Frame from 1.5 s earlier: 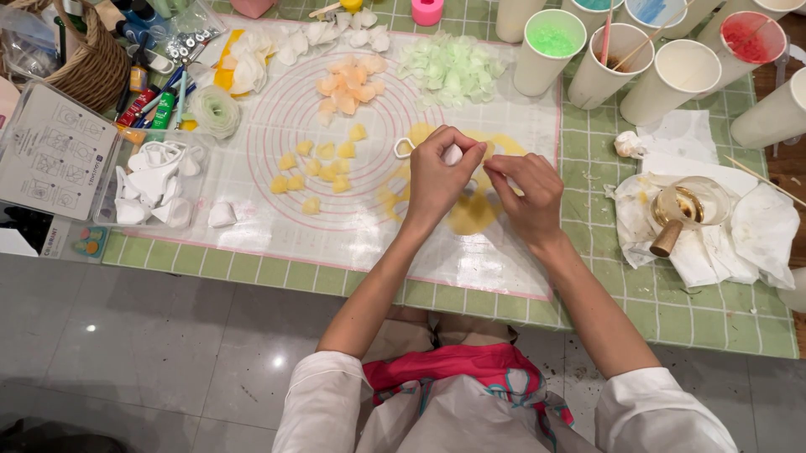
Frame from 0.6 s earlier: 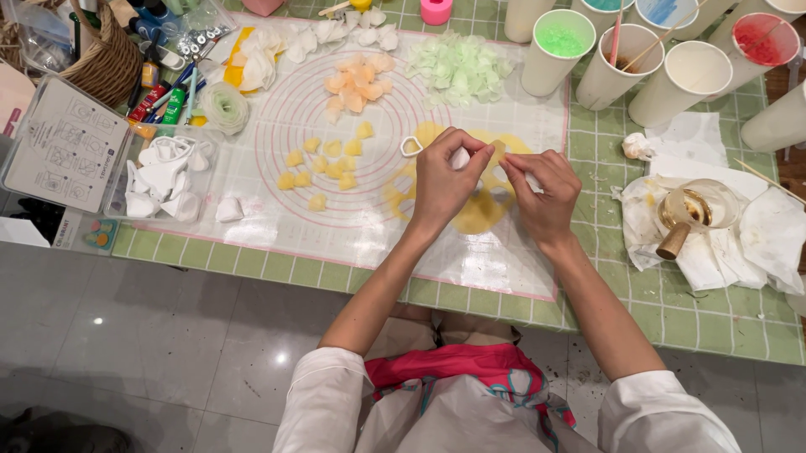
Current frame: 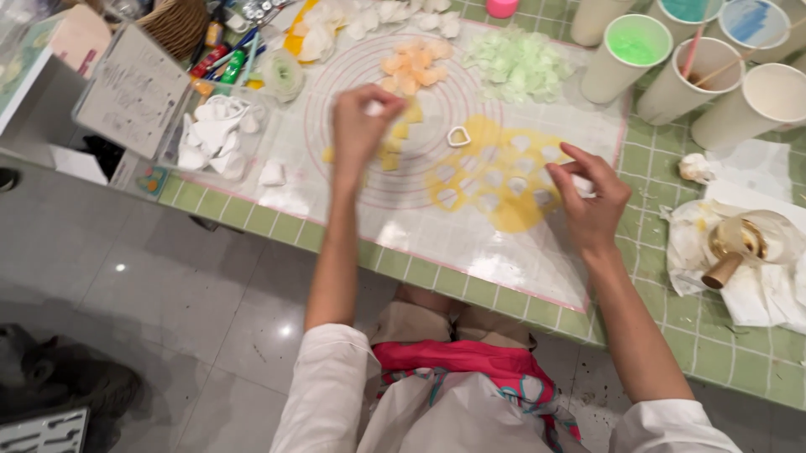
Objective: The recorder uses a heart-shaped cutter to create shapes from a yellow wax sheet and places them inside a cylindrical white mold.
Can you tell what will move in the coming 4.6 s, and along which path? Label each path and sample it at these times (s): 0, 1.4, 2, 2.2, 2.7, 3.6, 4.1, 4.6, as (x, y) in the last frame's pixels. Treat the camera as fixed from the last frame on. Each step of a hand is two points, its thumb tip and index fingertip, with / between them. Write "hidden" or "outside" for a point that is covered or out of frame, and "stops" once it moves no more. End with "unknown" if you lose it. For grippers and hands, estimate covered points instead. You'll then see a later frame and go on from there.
white heart-shaped cutter: (458, 136) (469, 134) (530, 200) stops
white mold top half: (374, 108) hidden (438, 142) stops
white mold bottom half: (583, 186) (654, 169) hidden hidden hidden hidden hidden (575, 216)
left hand: (401, 103)/(396, 103) (463, 153)/(465, 128) (524, 211)/(537, 183) (526, 212)/(539, 188) (530, 214)/(542, 192) (528, 211)/(528, 199) (524, 203)/(524, 194) (532, 214)/(534, 192)
right hand: (553, 167)/(567, 146) (639, 138)/(629, 134) (547, 213)/(551, 182) (541, 224)/(550, 192) (539, 222)/(544, 197) (534, 217)/(543, 208) (532, 215)/(536, 202) (535, 232)/(549, 190)

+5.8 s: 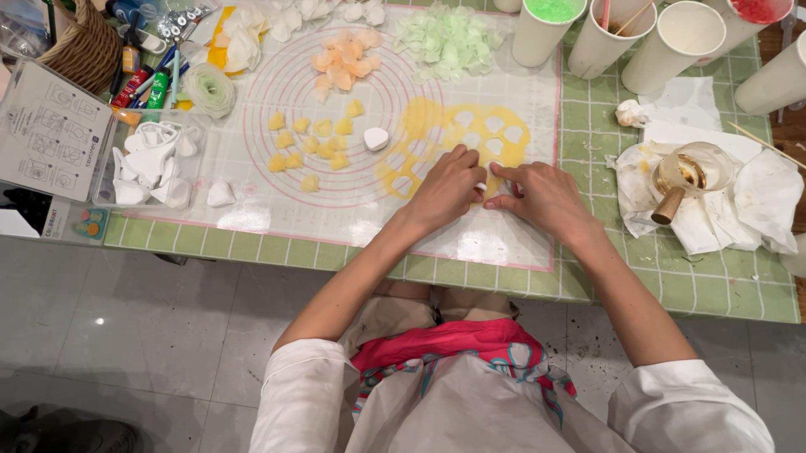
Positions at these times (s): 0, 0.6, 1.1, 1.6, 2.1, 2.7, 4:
white heart-shaped cutter: (481, 187) (482, 187) (471, 166) (478, 130) (477, 133) (472, 131) hidden
white mold bottom half: hidden hidden (519, 188) (527, 147) (522, 149) (512, 144) (514, 148)
left hand: (477, 197)/(479, 186) (473, 197)/(478, 188) (473, 173)/(475, 165) (478, 126)/(485, 117) (479, 131)/(486, 125) (473, 131)/(475, 124) (414, 104)/(420, 88)
right hand: (487, 211)/(493, 170) (486, 211)/(493, 169) (488, 209)/(494, 168) (491, 139)/(488, 110) (487, 144)/(487, 119) (481, 145)/(478, 121) (510, 122)/(500, 126)

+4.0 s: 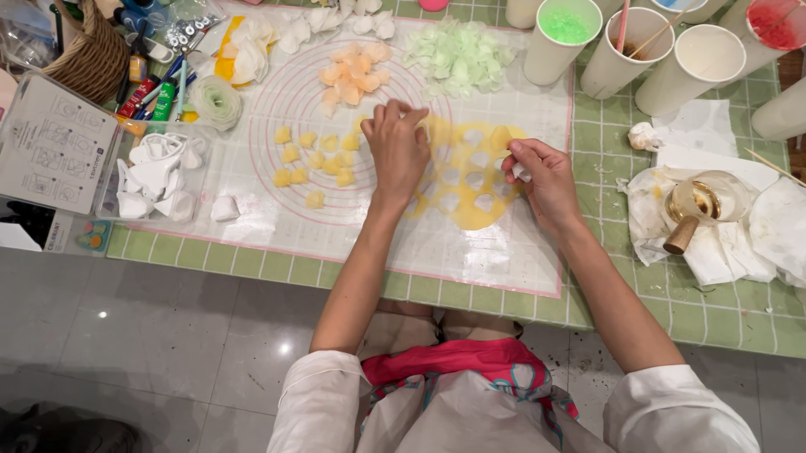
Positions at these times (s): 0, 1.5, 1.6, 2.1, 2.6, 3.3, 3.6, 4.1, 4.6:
white mold top half: (381, 158) (381, 158) (381, 158) (381, 158) (446, 143) (507, 156) (521, 153) stops
white mold bottom half: (520, 171) (499, 157) (497, 158) (488, 162) (498, 155) (508, 161) (513, 145) (524, 157) (525, 159)
yellow wax petal: (500, 138) (499, 153) (497, 155) (489, 161) (500, 154) (510, 149) (515, 147) hidden hidden
left hand: (420, 126)/(426, 110) (497, 149)/(485, 143) (496, 150)/(484, 140) (454, 141)/(451, 132) (455, 162)/(452, 127) (504, 174)/(514, 140) (525, 178)/(509, 101) (526, 152)/(530, 137) (511, 147)/(527, 141)
right hand: (517, 145)/(506, 149) (517, 148)/(491, 138) (516, 149)/(490, 141) (510, 151)/(481, 147) (523, 146)/(493, 138) (530, 143)/(504, 145) (527, 149)/(508, 127) (531, 156)/(519, 142) (519, 158)/(519, 140)

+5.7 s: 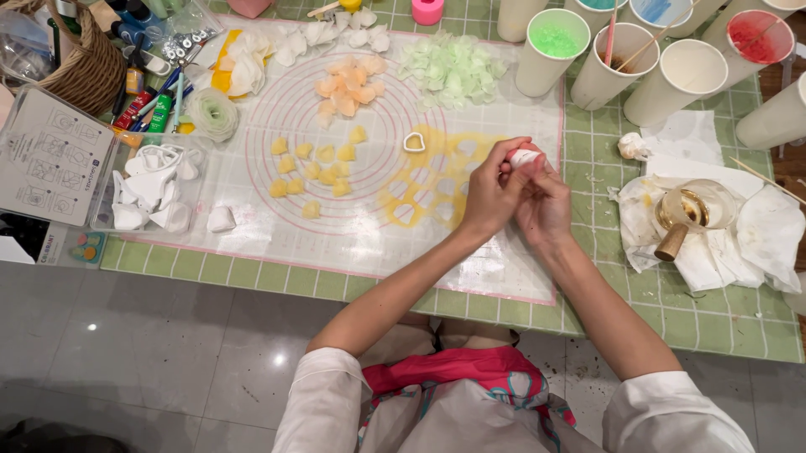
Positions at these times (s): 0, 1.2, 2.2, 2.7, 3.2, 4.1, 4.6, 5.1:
white mold top half: (524, 159) (492, 148) (394, 152) stops
white mold bottom half: (520, 162) (511, 159) (521, 158) (514, 163) (501, 164) (543, 189) stops
yellow wax petal: hidden (508, 158) (515, 153) (509, 159) (485, 149) (503, 155) stops
left hand: (530, 164)/(525, 140) (488, 139)/(487, 138) (517, 167)/(516, 140) (502, 159)/(518, 140) (485, 143)/(486, 137) (494, 157)/(492, 164) stops
right hand: (541, 155)/(519, 146) (529, 154)/(504, 139) (538, 154)/(518, 151) (529, 158)/(509, 156) (522, 156)/(496, 144) (512, 169)/(516, 163) stops

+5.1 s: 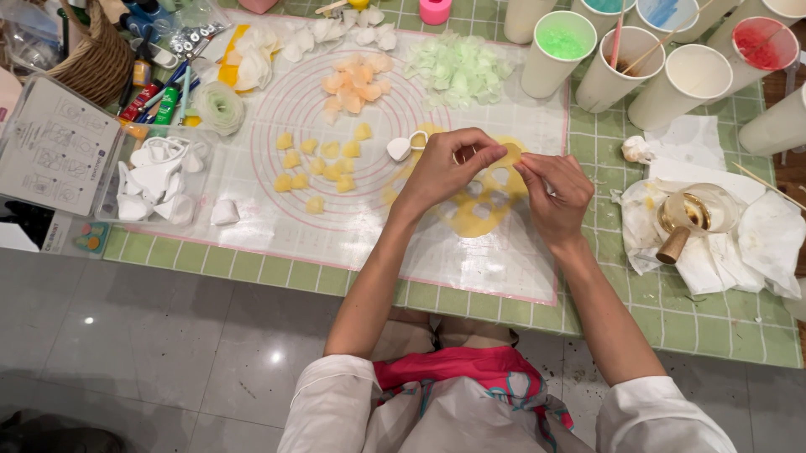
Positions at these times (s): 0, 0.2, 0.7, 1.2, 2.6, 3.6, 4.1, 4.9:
white heart-shaped cutter: (418, 140) (418, 140) (418, 140) (418, 140) (440, 130) (538, 167) (528, 180) (532, 181)
white mold bottom half: (550, 189) (544, 187) (534, 180) (537, 180) (593, 153) hidden hidden hidden
yellow wax petal: (511, 154) (505, 153) (451, 133) (267, 161) stops
left hand: (503, 152)/(497, 158) (497, 153)/(493, 151) (446, 138)/(441, 137) (262, 160)/(254, 159) (440, 144)/(445, 118) (517, 189)/(542, 158) (509, 185)/(523, 175) (516, 193)/(526, 174)
right hand: (518, 162)/(522, 159) (513, 163)/(518, 159) (507, 169)/(510, 146) (514, 159)/(507, 149) (591, 120)/(579, 117) (530, 195)/(535, 171) stops

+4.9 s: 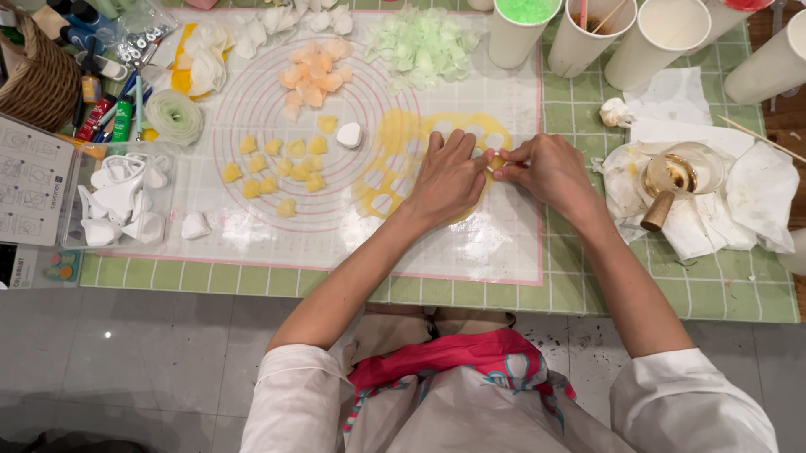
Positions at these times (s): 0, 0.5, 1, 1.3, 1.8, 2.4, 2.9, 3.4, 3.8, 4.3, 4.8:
left hand: (483, 176)/(490, 155) (487, 170)/(494, 153) (497, 177)/(493, 154) (497, 176)/(496, 154) (496, 178)/(501, 156) (491, 177)/(500, 147) (488, 175)/(490, 167) (492, 176)/(491, 169) (489, 186)/(486, 166) (500, 175)/(496, 167) (500, 174)/(497, 170)
right hand: (496, 175)/(502, 156) (498, 172)/(504, 153) (501, 190)/(502, 145) (500, 191)/(499, 150) (500, 191)/(499, 152) (502, 175)/(505, 161) (496, 178)/(505, 167) (501, 175)/(507, 174) (497, 179)/(500, 171) (502, 175)/(503, 167) (504, 178)/(504, 169)

